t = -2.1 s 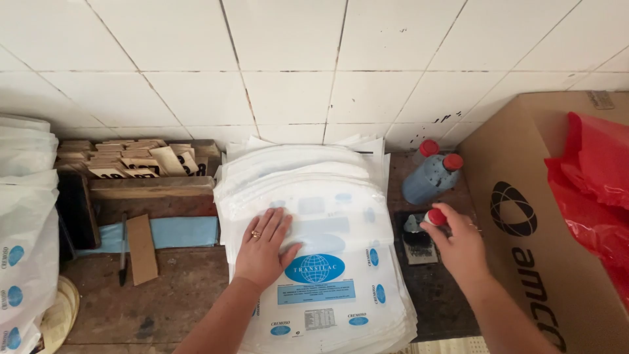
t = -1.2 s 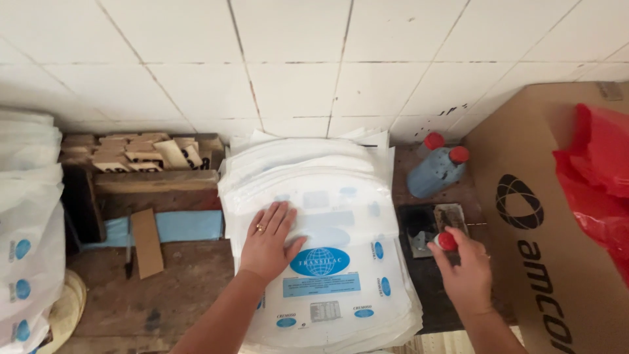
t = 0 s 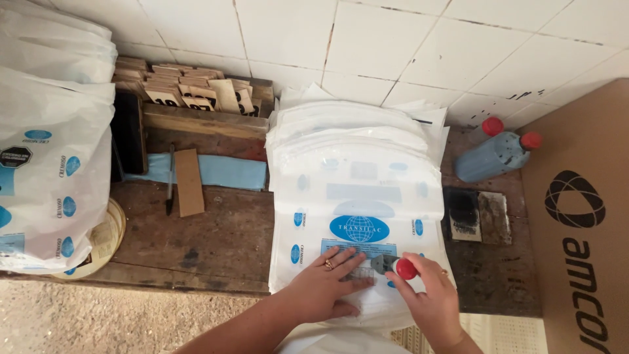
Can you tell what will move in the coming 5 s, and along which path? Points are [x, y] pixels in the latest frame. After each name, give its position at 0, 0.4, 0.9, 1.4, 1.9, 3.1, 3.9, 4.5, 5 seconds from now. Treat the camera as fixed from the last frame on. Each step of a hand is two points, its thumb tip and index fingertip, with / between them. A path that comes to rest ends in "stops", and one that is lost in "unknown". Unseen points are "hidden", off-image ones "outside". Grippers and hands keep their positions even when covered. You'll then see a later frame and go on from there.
date stamp with red-topped handle: [394, 265] [468, 268] [498, 288] [499, 291] [495, 294] [442, 259] [474, 285] [391, 267] [464, 261]
white printed plastic bag: [359, 229] [359, 229] [360, 227] [358, 224] [357, 224] [358, 191] [358, 191] hidden hidden
white printed plastic bag: hidden hidden hidden hidden hidden [356, 247] [359, 241] [355, 197] [357, 194]
left hand: [357, 312]/[371, 282] [341, 322]/[363, 284] [328, 292]/[329, 292] [342, 283]/[329, 281] [349, 274]/[333, 273] [319, 288]/[322, 283] [335, 281]/[325, 274] [329, 262]/[352, 242] [322, 277]/[323, 279]
right hand: [388, 278]/[404, 258] [473, 282]/[488, 258] [502, 292]/[533, 281] [509, 297]/[535, 282] [507, 300]/[532, 285] [449, 267]/[467, 246] [477, 296]/[501, 278] [384, 278]/[399, 259] [482, 266]/[491, 251]

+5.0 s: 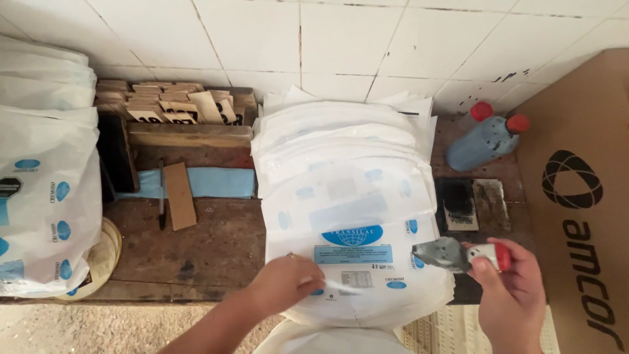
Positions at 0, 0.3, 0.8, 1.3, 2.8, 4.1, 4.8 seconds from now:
date stamp with red-topped handle: [461, 256] [410, 275] [435, 244] [489, 199] [414, 238] [483, 261] [494, 275]
white printed plastic bag: [353, 248] [352, 202] [353, 196] hidden hidden hidden hidden
white printed plastic bag: hidden [350, 256] [351, 251] [351, 210] [352, 194] stops
bunch of white printed plastic bags: hidden hidden hidden [355, 261] [352, 243] stops
left hand: [321, 282]/[323, 283] [289, 198]/[284, 183] [315, 315]/[325, 290] [317, 263]/[317, 268] [355, 297]/[371, 272] [346, 320]/[364, 277] [339, 271]/[343, 261]
right hand: [480, 259]/[488, 243] [412, 287]/[418, 266] [443, 247]/[454, 228] [494, 205]/[508, 186] [442, 231]/[433, 223] [499, 274]/[515, 250] [515, 285]/[524, 267]

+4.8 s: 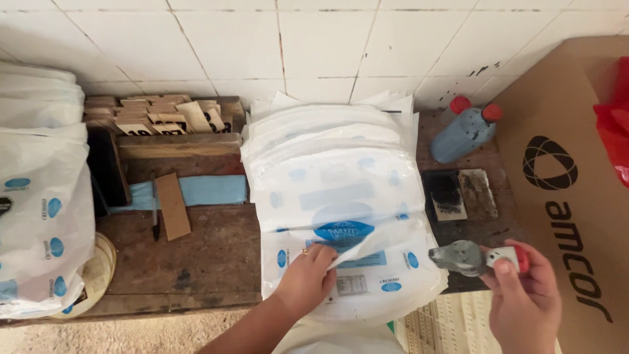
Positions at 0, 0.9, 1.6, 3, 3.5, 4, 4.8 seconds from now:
date stamp with red-topped handle: [478, 259] [406, 244] [444, 257] [459, 266] [457, 263] [364, 251] [392, 252]
bunch of white printed plastic bags: [346, 241] [325, 236] [321, 228] [320, 223] stops
left hand: [332, 270]/[335, 259] [329, 320]/[325, 257] [321, 295]/[316, 259] [323, 302]/[316, 278] [319, 275]/[307, 258] [304, 262]/[304, 237] [319, 276]/[312, 249]
right hand: [498, 267]/[505, 249] [414, 250]/[427, 224] [467, 250]/[469, 242] [484, 259]/[479, 250] [482, 256]/[480, 245] [364, 266]/[373, 240] [411, 229]/[400, 230]

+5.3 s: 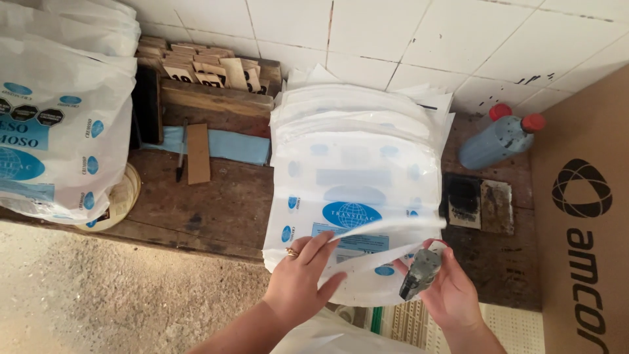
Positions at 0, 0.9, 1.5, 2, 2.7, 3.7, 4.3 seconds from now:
date stamp with red-topped handle: [424, 269] [421, 268] [428, 263] [397, 255] [420, 237] [395, 253] [420, 234]
left hand: [344, 275]/[336, 241] [347, 284]/[342, 243] [334, 265]/[336, 240] [328, 249]/[337, 216] [341, 283]/[342, 240] [328, 250]/[342, 229] [336, 265]/[345, 256]
right hand: [446, 250]/[432, 247] [446, 250]/[431, 247] [454, 246]/[443, 244] [394, 267]/[400, 249] [433, 237]/[441, 224] [391, 263]/[396, 252] [432, 231]/[438, 218]

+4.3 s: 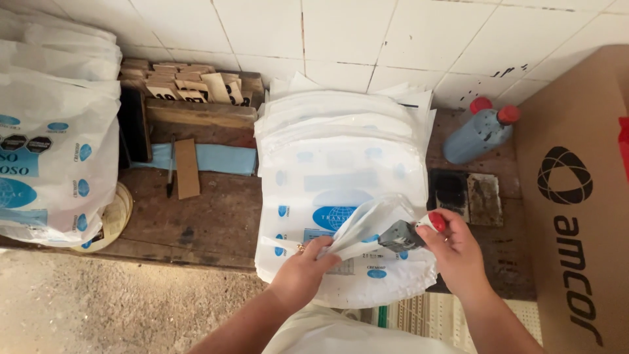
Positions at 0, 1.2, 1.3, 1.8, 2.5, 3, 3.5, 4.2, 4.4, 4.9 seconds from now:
date stamp with red-topped handle: [412, 232] [475, 177] [476, 185] [482, 234] [432, 243] [414, 242] [402, 247] [450, 233] [443, 244] [436, 260]
left hand: [330, 269]/[340, 259] [334, 294]/[335, 254] [334, 286]/[337, 256] [337, 272]/[332, 270] [335, 262]/[332, 260] [348, 291]/[335, 255] [332, 249]/[326, 248] [325, 257]/[328, 260] [324, 264]/[334, 261] [326, 263]/[343, 262]
right hand: [423, 228]/[429, 215] [480, 179]/[496, 165] [488, 188]/[506, 172] [503, 238]/[515, 220] [461, 232]/[449, 233] [441, 226]/[424, 223] [400, 257]/[407, 240] [478, 230]/[474, 220] [474, 235]/[463, 225] [466, 242]/[444, 234]

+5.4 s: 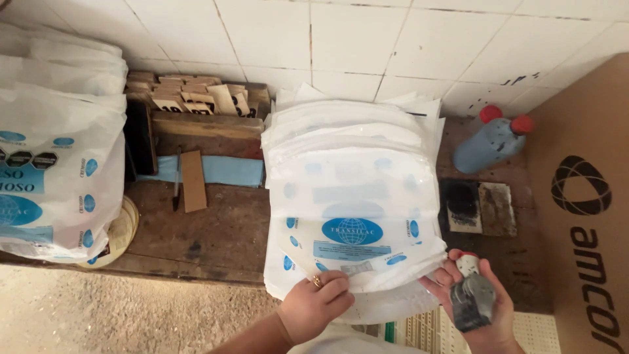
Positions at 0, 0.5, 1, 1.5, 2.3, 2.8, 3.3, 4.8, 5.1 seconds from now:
date stamp with red-topped handle: [472, 293] [485, 304] [488, 305] [481, 300] [484, 306] [484, 307] [482, 298] [483, 319] [482, 315]
left hand: [342, 294]/[348, 296] [325, 308]/[331, 298] [334, 295]/[341, 295] [343, 311]/[355, 303] [363, 265]/[376, 259] [375, 320]/[373, 265] [321, 301]/[332, 265] [350, 301]/[360, 291] [343, 264]/[341, 257]
right hand: [483, 259]/[459, 258] [495, 267]/[465, 266] [500, 269]/[467, 266] [494, 264]/[462, 261] [496, 269]/[465, 267] [497, 270]/[466, 267] [494, 260]/[464, 258] [494, 283]/[464, 280] [492, 280]/[465, 278]

